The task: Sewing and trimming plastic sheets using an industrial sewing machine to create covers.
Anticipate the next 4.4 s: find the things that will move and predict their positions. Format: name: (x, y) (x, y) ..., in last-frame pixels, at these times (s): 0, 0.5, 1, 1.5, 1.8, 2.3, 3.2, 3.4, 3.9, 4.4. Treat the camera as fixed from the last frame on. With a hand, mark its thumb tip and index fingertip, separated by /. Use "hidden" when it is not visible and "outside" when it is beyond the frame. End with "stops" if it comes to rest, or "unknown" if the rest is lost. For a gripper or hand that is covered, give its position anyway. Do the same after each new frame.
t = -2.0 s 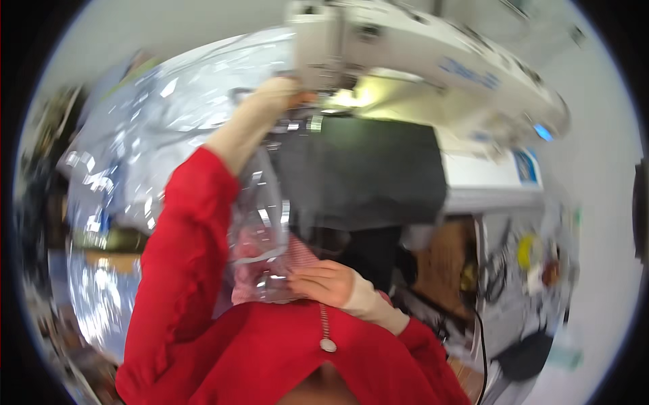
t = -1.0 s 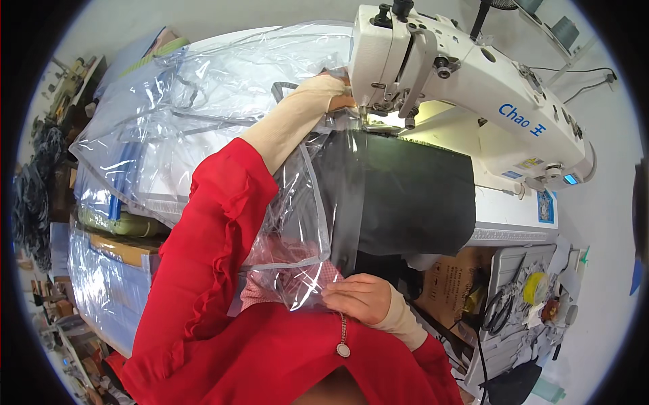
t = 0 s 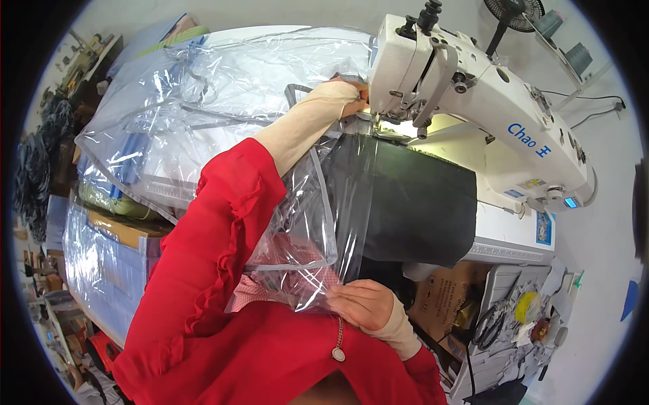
clear plastic cover with gray trim: (238, 132) (234, 119) (253, 156) (238, 177) (219, 175) (230, 185) (217, 186) (217, 192) (220, 186) (225, 149)
left hand: (364, 106)/(361, 101) (354, 86)/(352, 80) (220, 209)/(240, 158) (144, 111)/(145, 120) (88, 195)/(93, 195) (101, 183)/(79, 176) (141, 176)/(138, 171) (136, 177)/(106, 163) (114, 183)/(105, 174) (103, 127)/(94, 121)
right hand: (340, 308)/(335, 300) (349, 278)/(345, 263) (357, 211)/(354, 219) (352, 272)/(352, 269) (328, 324)/(326, 325) (307, 316)/(314, 313) (306, 320)/(294, 313) (311, 323)/(301, 316) (326, 331)/(314, 325) (359, 280)/(350, 272)

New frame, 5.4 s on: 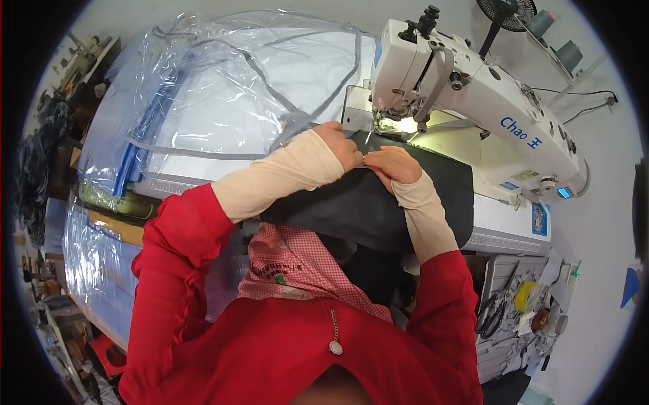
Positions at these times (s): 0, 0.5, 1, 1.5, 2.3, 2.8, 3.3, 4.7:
clear plastic cover with gray trim: (248, 91) (256, 98) (259, 89) (262, 86) (218, 99) (236, 76) (252, 77) (247, 86)
black-handled scissors: (495, 312) (495, 312) (495, 312) (495, 312) (495, 312) (495, 312) (500, 294) (364, 184)
left hand: (343, 163)/(345, 159) (354, 193)/(367, 171) (364, 166)/(376, 151) (368, 153)/(377, 139) (341, 108)/(342, 98) (332, 124)/(329, 114) (327, 117)/(345, 112) (345, 133)/(346, 132)
right hand: (373, 169)/(369, 163) (397, 182)/(387, 179) (403, 180)/(394, 176) (403, 179)/(394, 175) (384, 171)/(376, 168) (414, 186)/(405, 182) (499, 294)/(510, 293) (386, 160)/(357, 206)

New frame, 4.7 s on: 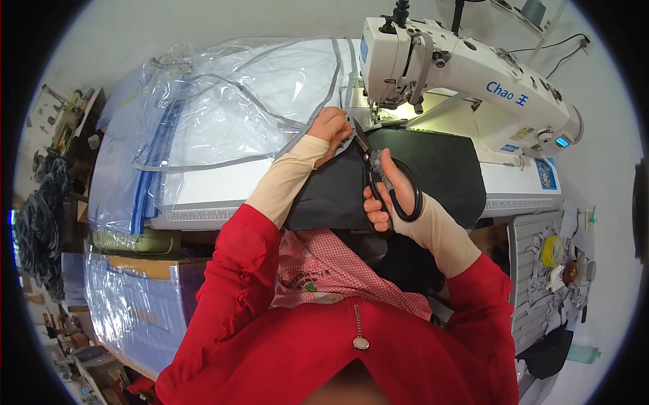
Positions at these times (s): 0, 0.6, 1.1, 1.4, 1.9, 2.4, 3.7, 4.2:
clear plastic cover with gray trim: (243, 106) (242, 103) (246, 147) (230, 182) (233, 187) (240, 187) (266, 164) (274, 159)
black-handled scissors: (375, 172) (384, 192) (365, 240) (338, 255) (332, 253) (334, 255) (328, 250) (351, 246)
left hand: (344, 133)/(346, 131) (307, 112)/(319, 85) (197, 177)/(202, 158) (216, 233)/(200, 183) (214, 250)/(210, 233) (256, 225)/(252, 221) (294, 201)/(300, 189) (279, 148)/(275, 141)
right hand: (389, 147)/(372, 197) (396, 175)/(384, 219) (378, 250)/(370, 274) (357, 265)/(350, 287) (344, 265)/(344, 285) (353, 266)/(341, 289) (368, 254)/(328, 289) (380, 251)/(350, 284)

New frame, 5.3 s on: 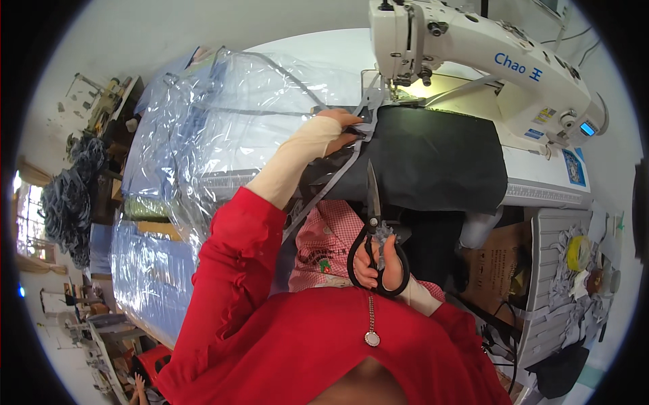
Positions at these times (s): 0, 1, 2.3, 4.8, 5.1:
clear plastic cover with gray trim: (248, 142) (255, 138) outside stops
black-handled scissors: (375, 225) (370, 170) (479, 212) hidden hidden
left hand: (351, 138)/(360, 123) (354, 131)/(359, 130) (422, 217)/(443, 212) (219, 390)/(216, 404) (221, 301)/(214, 291)
right hand: (396, 234)/(369, 265) (397, 167)/(349, 195) (453, 214)/(455, 209) (450, 94)/(450, 79) (519, 103)/(522, 83)

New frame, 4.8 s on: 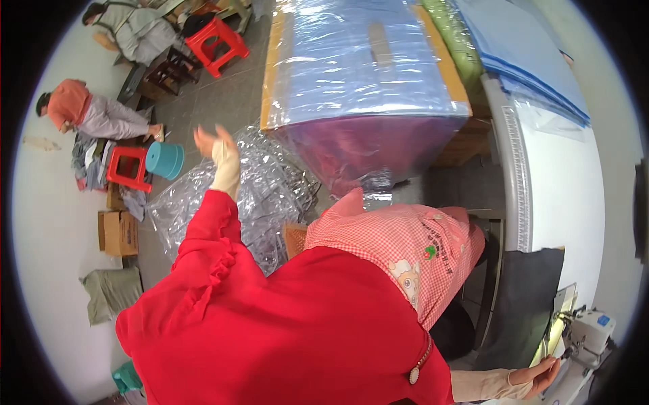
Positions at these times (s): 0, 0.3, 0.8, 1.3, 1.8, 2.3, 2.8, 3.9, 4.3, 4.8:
plain clear plastic sheet: hidden hidden (395, 159) (387, 169) (428, 231) (509, 203) (474, 221) (552, 232) (532, 222) (519, 219)
left hand: (221, 126)/(198, 127) (385, 143)/(399, 134) (374, 161)/(376, 156) (376, 190)/(375, 185) (480, 215)/(493, 210) (390, 50)/(375, 55) (453, 66)/(436, 45) unknown
right hand: (554, 364)/(560, 362) outside (528, 401)/(533, 395) (523, 311)/(529, 304) (512, 223)/(505, 229) (613, 289)/(609, 288) (527, 395)/(526, 387) (480, 397)/(483, 386) (446, 331)/(447, 329) (454, 287)/(455, 290)

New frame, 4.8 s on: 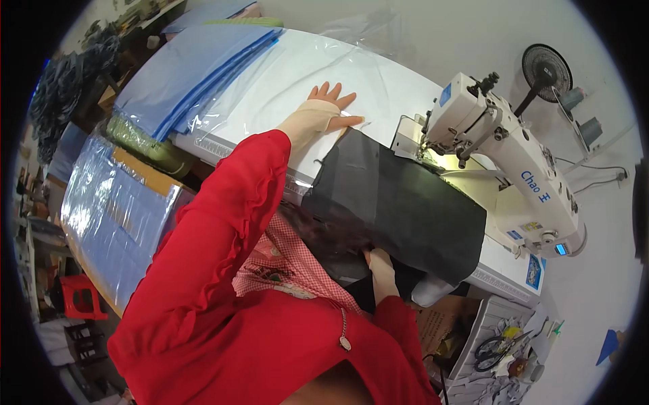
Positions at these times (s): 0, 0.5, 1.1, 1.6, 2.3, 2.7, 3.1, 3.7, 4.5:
plain clear plastic sheet: (324, 157) (336, 155) (339, 144) (334, 144) (339, 143) (334, 142) (333, 139) (325, 143) (325, 169)
left hand: (360, 123)/(353, 95) (358, 138)/(353, 121) (413, 157)/(405, 154) (412, 168)/(411, 156) (410, 161)/(407, 156) (409, 157)/(408, 151) (412, 149)/(410, 143) (401, 125)/(407, 113) (274, 166)/(266, 143)
right hand: (363, 244)/(370, 242) (405, 259)/(401, 246) (461, 185)/(463, 181) (443, 181)/(447, 176) (440, 179)/(445, 177) (438, 179)/(443, 179) (439, 181)/(443, 178) (449, 181)/(456, 170) (346, 263)/(364, 246)

